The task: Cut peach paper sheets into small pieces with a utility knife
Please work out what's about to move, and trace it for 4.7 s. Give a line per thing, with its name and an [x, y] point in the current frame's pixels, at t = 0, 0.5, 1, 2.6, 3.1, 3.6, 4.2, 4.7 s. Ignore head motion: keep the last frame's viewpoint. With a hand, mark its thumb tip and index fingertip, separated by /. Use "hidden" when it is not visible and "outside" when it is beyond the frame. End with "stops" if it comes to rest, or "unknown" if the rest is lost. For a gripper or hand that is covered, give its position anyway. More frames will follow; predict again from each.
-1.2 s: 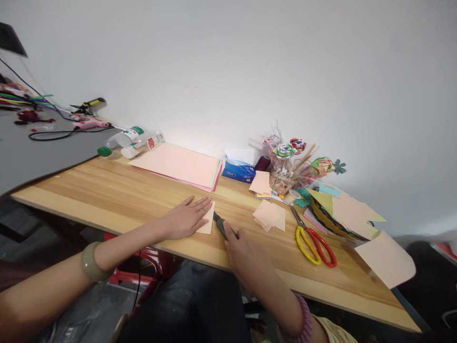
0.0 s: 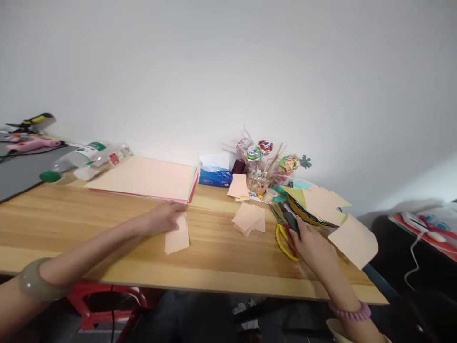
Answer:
dark green utility knife: [292, 222] [301, 238] stops
small folded peach paper: [177, 234] [220, 231] [240, 232] hidden hidden hidden hidden hidden
loose pile of small peach paper pieces: [249, 218] [257, 217] [248, 214] hidden [243, 185] hidden hidden hidden
stack of small multicolored paper squares: [239, 188] [239, 188] [239, 188] hidden [242, 201] [228, 197] [229, 194] [226, 193]
left hand: [175, 225]/[187, 210] [220, 221]/[219, 218] [237, 222]/[239, 200] unknown
right hand: [292, 227]/[295, 217] [274, 227]/[271, 215] unknown

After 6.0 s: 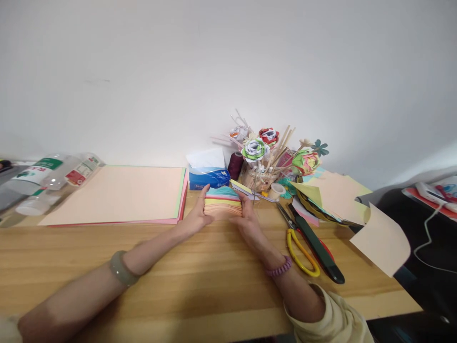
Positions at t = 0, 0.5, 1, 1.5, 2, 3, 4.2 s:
stack of small multicolored paper squares: [223, 203] [222, 203] [215, 199] [211, 194] [206, 198] [200, 200] [200, 200]
large peach paper sheet: [121, 193] [121, 193] [121, 193] [121, 193] [121, 193] [115, 188] [118, 184]
left hand: [212, 219]/[208, 185] [209, 215]/[207, 182] [202, 204]/[199, 178] [203, 200]/[208, 182] [188, 195]/[196, 174] [139, 203]/[144, 208] [133, 201]/[131, 205]
right hand: [234, 218]/[237, 192] [231, 213]/[238, 189] [227, 204]/[232, 182] [219, 198]/[221, 180] [215, 197]/[219, 180] [206, 204]/[206, 186] [164, 192]/[164, 194]

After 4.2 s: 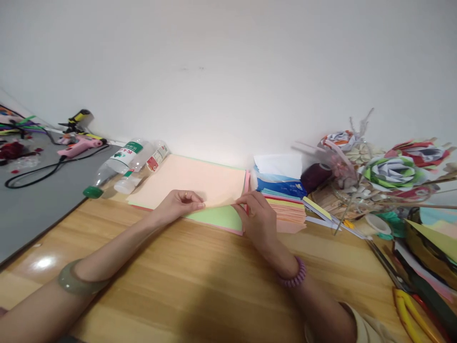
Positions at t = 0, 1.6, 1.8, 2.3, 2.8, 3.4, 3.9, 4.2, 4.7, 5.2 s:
large peach paper sheet: [193, 183] outside outside [215, 326] [215, 316] [214, 316] [216, 324] [214, 322] [214, 320] [217, 320]
left hand: [206, 206]/[201, 207] outside [209, 311]/[193, 329] [197, 281]/[188, 294] [201, 275]/[213, 268] [202, 274]/[223, 264] [212, 286]/[229, 265] [213, 278]/[233, 258] [212, 277]/[232, 259] [208, 286]/[228, 259]
right hand: [237, 202]/[236, 204] outside outside/[287, 319] [281, 322]/[257, 302] [280, 336]/[261, 306] outside/[271, 315] [254, 339]/[243, 301] outside/[236, 301] outside/[236, 300] outside/[243, 312]

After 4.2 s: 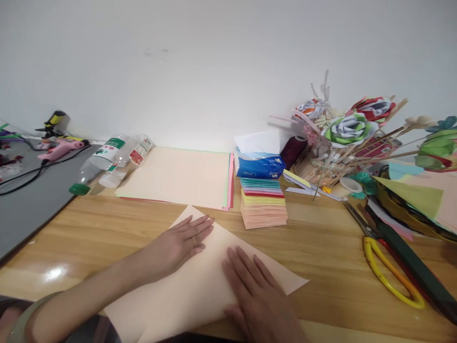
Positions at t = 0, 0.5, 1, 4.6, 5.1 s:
large peach paper sheet: [199, 276] [199, 276] [201, 276] [207, 282] [209, 280]
right hand: [228, 298]/[223, 263] [229, 295]/[223, 262] outside/[231, 271] [301, 298]/[302, 309] [304, 297]/[305, 307]

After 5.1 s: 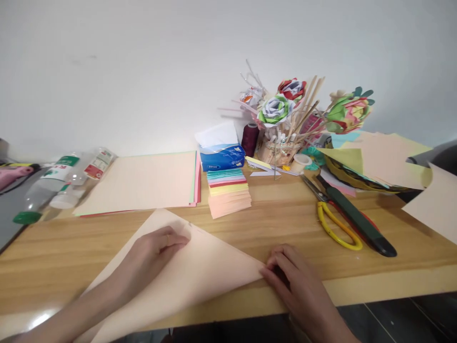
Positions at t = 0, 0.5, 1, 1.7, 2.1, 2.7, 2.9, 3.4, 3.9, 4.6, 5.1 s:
left hand: [182, 241]/[189, 247] [182, 238]/[191, 234] [181, 237]/[188, 238] [183, 241]/[192, 237] [180, 241]/[186, 238] [180, 236]/[183, 239] [181, 236]/[184, 240] [179, 234]/[183, 238] [179, 236]/[184, 237] [177, 246]/[183, 228] [179, 247]/[182, 225]
right hand: [265, 264]/[268, 273] [263, 261]/[271, 273] [263, 259]/[271, 273] [264, 260]/[271, 271] [265, 262]/[273, 271] [264, 260]/[273, 270] [262, 260]/[273, 269] [263, 259]/[273, 268] [262, 260]/[273, 268] [194, 333]/[208, 265] [223, 335]/[241, 270]

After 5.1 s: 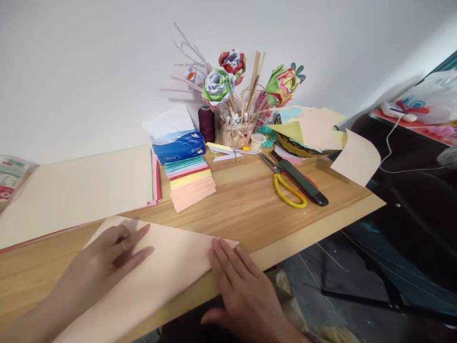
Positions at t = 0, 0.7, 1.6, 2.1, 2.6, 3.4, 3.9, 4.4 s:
large peach paper sheet: [138, 278] [132, 278] [131, 274] [126, 272] [120, 280] [121, 281] [111, 288] [117, 284]
left hand: [143, 251]/[146, 226] [144, 250]/[147, 226] [133, 235]/[145, 230] [133, 232]/[143, 233] [127, 231]/[138, 234] [126, 230]/[145, 218] [139, 253]/[149, 220] [137, 261]/[149, 219]
right hand: [199, 316]/[211, 252] [221, 316]/[226, 250] [233, 265]/[223, 230] [221, 260]/[211, 222] [148, 317]/[154, 240] [139, 308]/[146, 235] [138, 301]/[147, 236] [225, 252]/[221, 211]

